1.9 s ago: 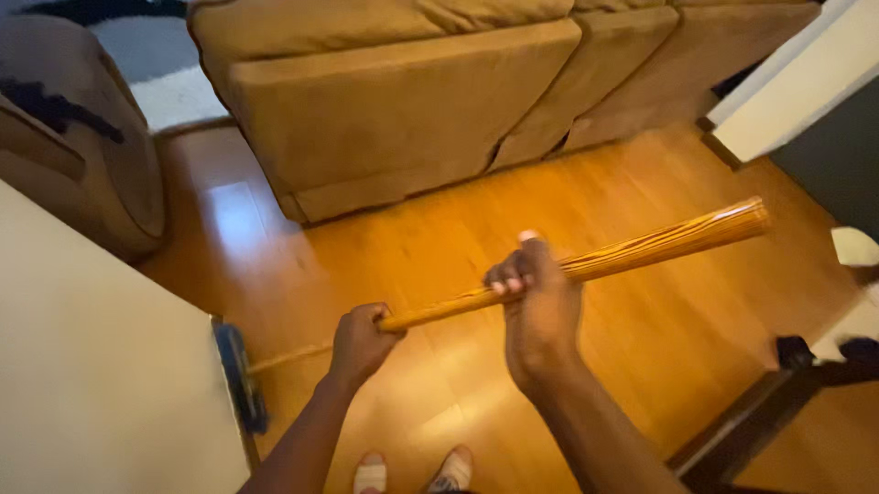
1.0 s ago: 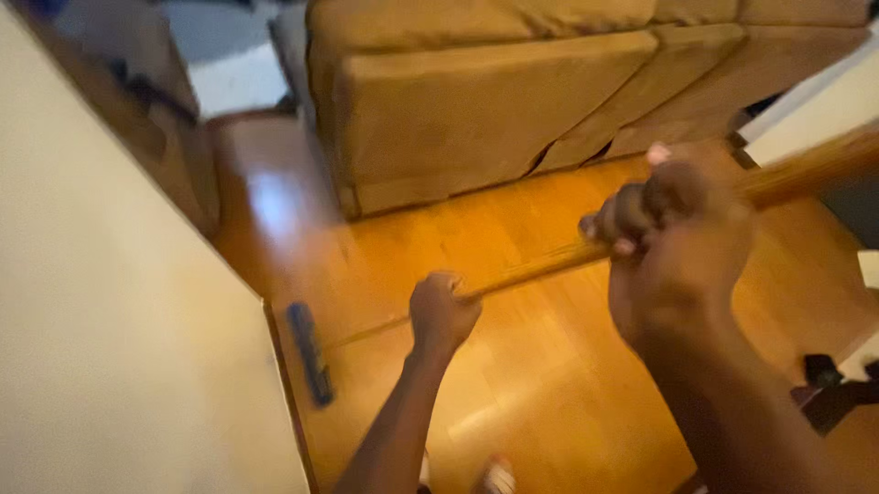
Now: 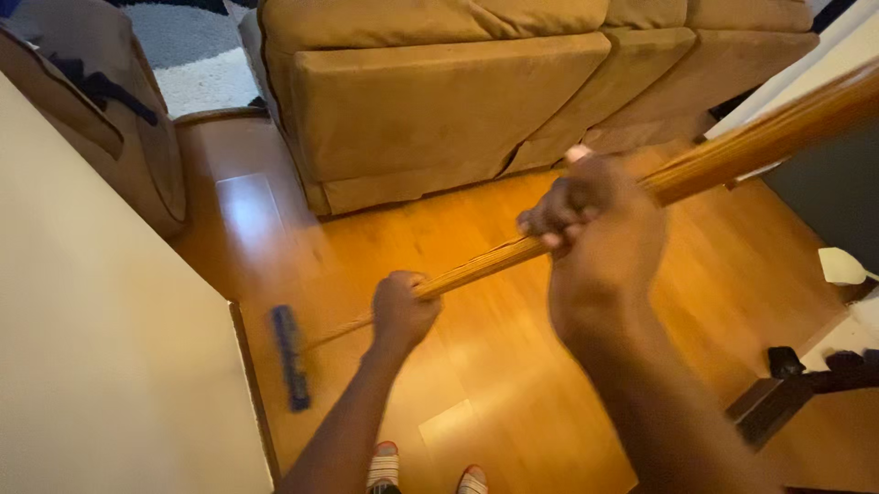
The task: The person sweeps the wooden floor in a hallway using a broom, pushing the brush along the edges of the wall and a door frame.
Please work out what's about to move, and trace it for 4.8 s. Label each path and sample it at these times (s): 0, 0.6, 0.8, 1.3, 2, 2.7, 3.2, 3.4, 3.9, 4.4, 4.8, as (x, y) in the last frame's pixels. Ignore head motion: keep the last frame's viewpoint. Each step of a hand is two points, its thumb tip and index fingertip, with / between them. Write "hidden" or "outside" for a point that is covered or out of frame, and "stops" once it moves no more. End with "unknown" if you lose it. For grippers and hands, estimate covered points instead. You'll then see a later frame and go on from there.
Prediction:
wooden-handled broom with blue brush: (450, 280) (482, 250) (468, 247) (434, 232) (458, 203) (503, 183) (476, 208) (450, 219) (547, 203) (473, 246) (535, 230)
left hand: (436, 290)/(427, 300) (473, 271)/(462, 280) (457, 263)/(447, 272) (412, 254)/(405, 257) (430, 216)/(422, 221) (498, 211)/(477, 219) (467, 246)/(432, 247) (446, 240)/(418, 249) (548, 232)/(524, 239) (448, 259)/(444, 265) (515, 251)/(507, 257)
right hand: (585, 154)/(590, 201) (581, 111)/(594, 153) (618, 114)/(623, 159) (510, 146)/(513, 193) (591, 128)/(581, 167) (586, 51)/(595, 87) (699, 46)/(679, 90) (609, 100)/(608, 134) (632, 60)/(637, 113) (638, 142)/(634, 176) (655, 115)/(653, 173)

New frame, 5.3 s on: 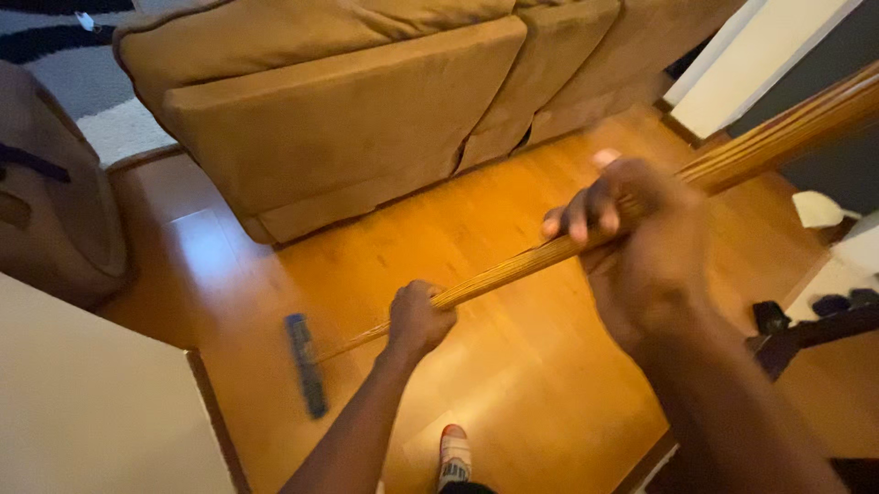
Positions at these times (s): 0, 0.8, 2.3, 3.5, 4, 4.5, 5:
wooden-handled broom with blue brush: (460, 292) (720, 236) (544, 298) outside outside outside outside
left hand: (449, 302)/(443, 309) (671, 266)/(651, 270) (503, 337)/(493, 334) (868, 428)/(836, 433) outside outside outside
right hand: (618, 162)/(612, 187) outside (701, 187)/(722, 225) outside outside unknown

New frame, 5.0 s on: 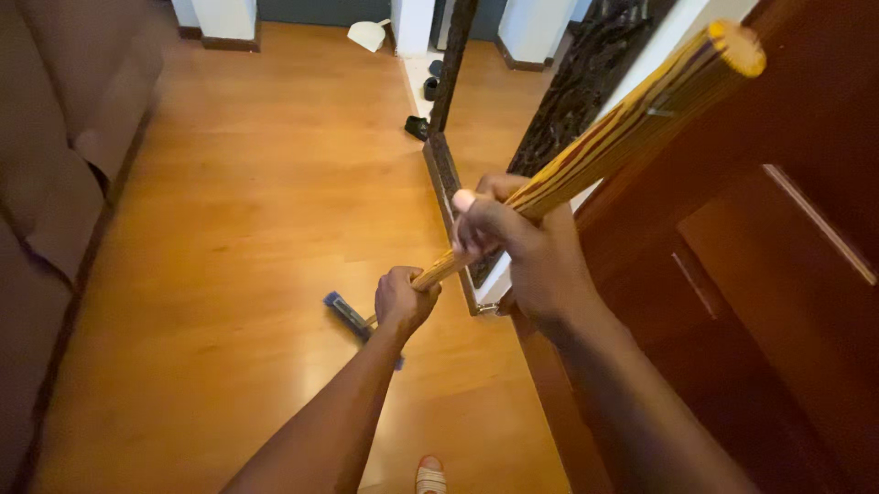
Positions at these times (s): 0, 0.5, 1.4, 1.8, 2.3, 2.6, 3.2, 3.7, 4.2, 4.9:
wooden-handled broom with blue brush: (434, 273) (490, 279) (480, 300) (475, 308) (498, 279) (488, 279) (495, 288) (499, 274) (509, 256) (512, 201)
left hand: (438, 284)/(429, 290) (466, 286)/(454, 294) (465, 315)/(462, 291) (460, 319)/(457, 287) (457, 314)/(457, 278) (444, 311)/(437, 272) (457, 284)/(442, 242) (452, 280)/(441, 239) (469, 246)/(463, 203) (410, 253)/(404, 220)
right hand: (465, 201)/(481, 238) (590, 196)/(596, 253) (530, 284)/(523, 318) (508, 311)/(511, 343) (508, 296)/(494, 323) (493, 293)/(485, 319) (503, 313)/(500, 340) (521, 303)/(509, 327) (521, 268)/(507, 291) (529, 202)/(520, 228)

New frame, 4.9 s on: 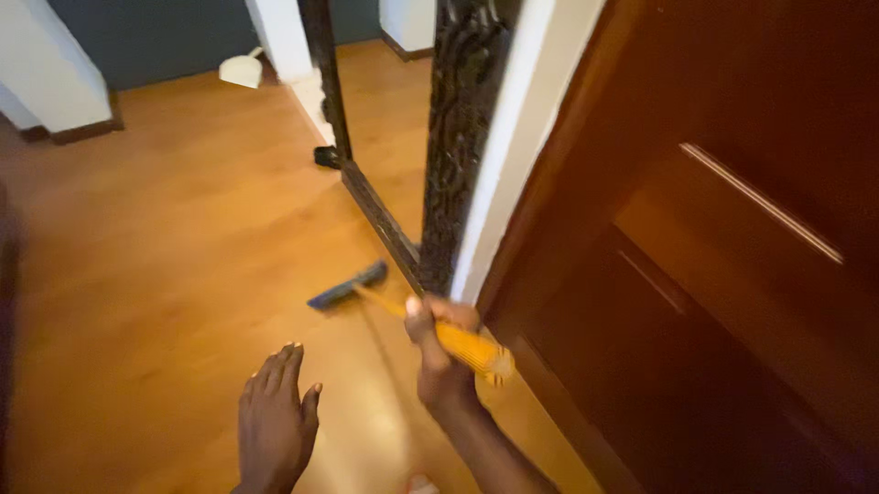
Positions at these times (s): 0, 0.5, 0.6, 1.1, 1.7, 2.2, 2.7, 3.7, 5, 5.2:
wooden-handled broom with blue brush: (396, 309) (338, 315) (324, 314) (292, 323) (230, 397) (137, 465) (156, 444) (110, 429) (88, 434) (56, 475)
left hand: (315, 386)/(296, 349) (295, 343)/(267, 303) (291, 342)/(266, 308) (264, 350)/(230, 319) (187, 419)/(149, 383) (86, 435)/(32, 396) (96, 413)/outside (106, 425)/(16, 385) (82, 443)/outside (81, 444)/outside
right hand: (415, 305)/(417, 335) (356, 314)/(374, 344) (335, 336)/(360, 359) (310, 326)/(323, 360) (281, 394)/(285, 428) (169, 473)/outside (198, 449)/(199, 480) (134, 429)/(145, 465) (121, 395)/(130, 442) (83, 428)/(91, 477)

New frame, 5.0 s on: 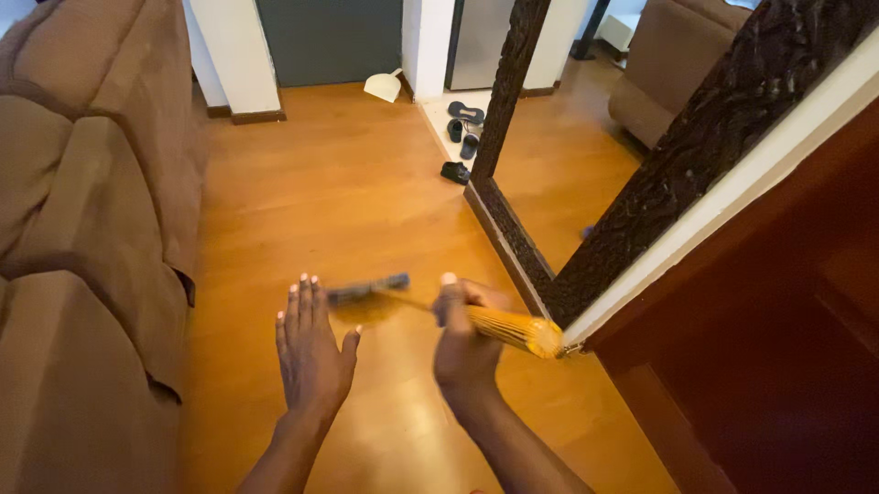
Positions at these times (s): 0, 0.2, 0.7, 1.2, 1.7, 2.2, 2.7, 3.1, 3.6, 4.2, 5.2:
wooden-handled broom with blue brush: (423, 307) (401, 332) (400, 315) (247, 467) outside (84, 457) (133, 448) (177, 343) (186, 343) (280, 262) (301, 248)
left hand: (356, 330)/(315, 282) (357, 330)/(312, 282) (435, 352)/(377, 292) (292, 437)/(280, 475) outside (204, 390)/(206, 413) (202, 430)/(200, 454) (252, 319)/(255, 338) (245, 336)/(241, 365) (338, 256)/(333, 270) (349, 251)/(343, 266)
right hand: (453, 282)/(449, 322) (423, 301)/(421, 341) (457, 202)/(458, 230) (181, 303)/(201, 321) (10, 433)/(64, 448) outside outside/(37, 325) outside/(15, 303) (61, 143)/(111, 174) (149, 188)/(203, 232) (230, 163)/(263, 208)

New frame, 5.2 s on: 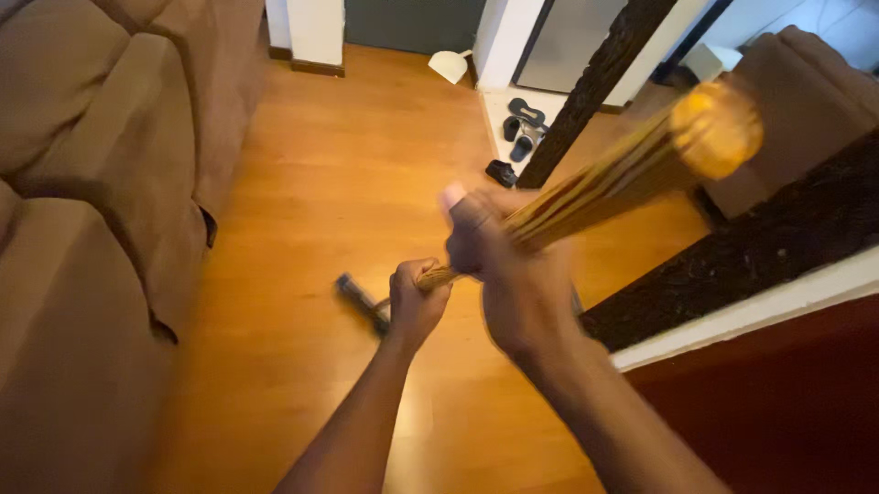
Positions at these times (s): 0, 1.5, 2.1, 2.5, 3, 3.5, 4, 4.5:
wooden-handled broom with blue brush: (434, 277) (508, 308) (565, 299) (572, 288) (599, 292) (670, 311) (717, 318) (704, 281)
left hand: (448, 273)/(435, 287) (497, 303)/(473, 308) (488, 308)/(483, 268) (506, 270)/(497, 217) (520, 279)/(512, 225) (590, 299)/(595, 240) (642, 306)/(647, 255) (628, 293)/(629, 243)
right hand: (456, 202)/(477, 263) (617, 290)/(608, 350) (595, 320)/(596, 370) (605, 311)/(589, 344) (624, 315)/(605, 342) (689, 328)/(674, 358) (728, 324)/(715, 354) (715, 293)/(705, 318)

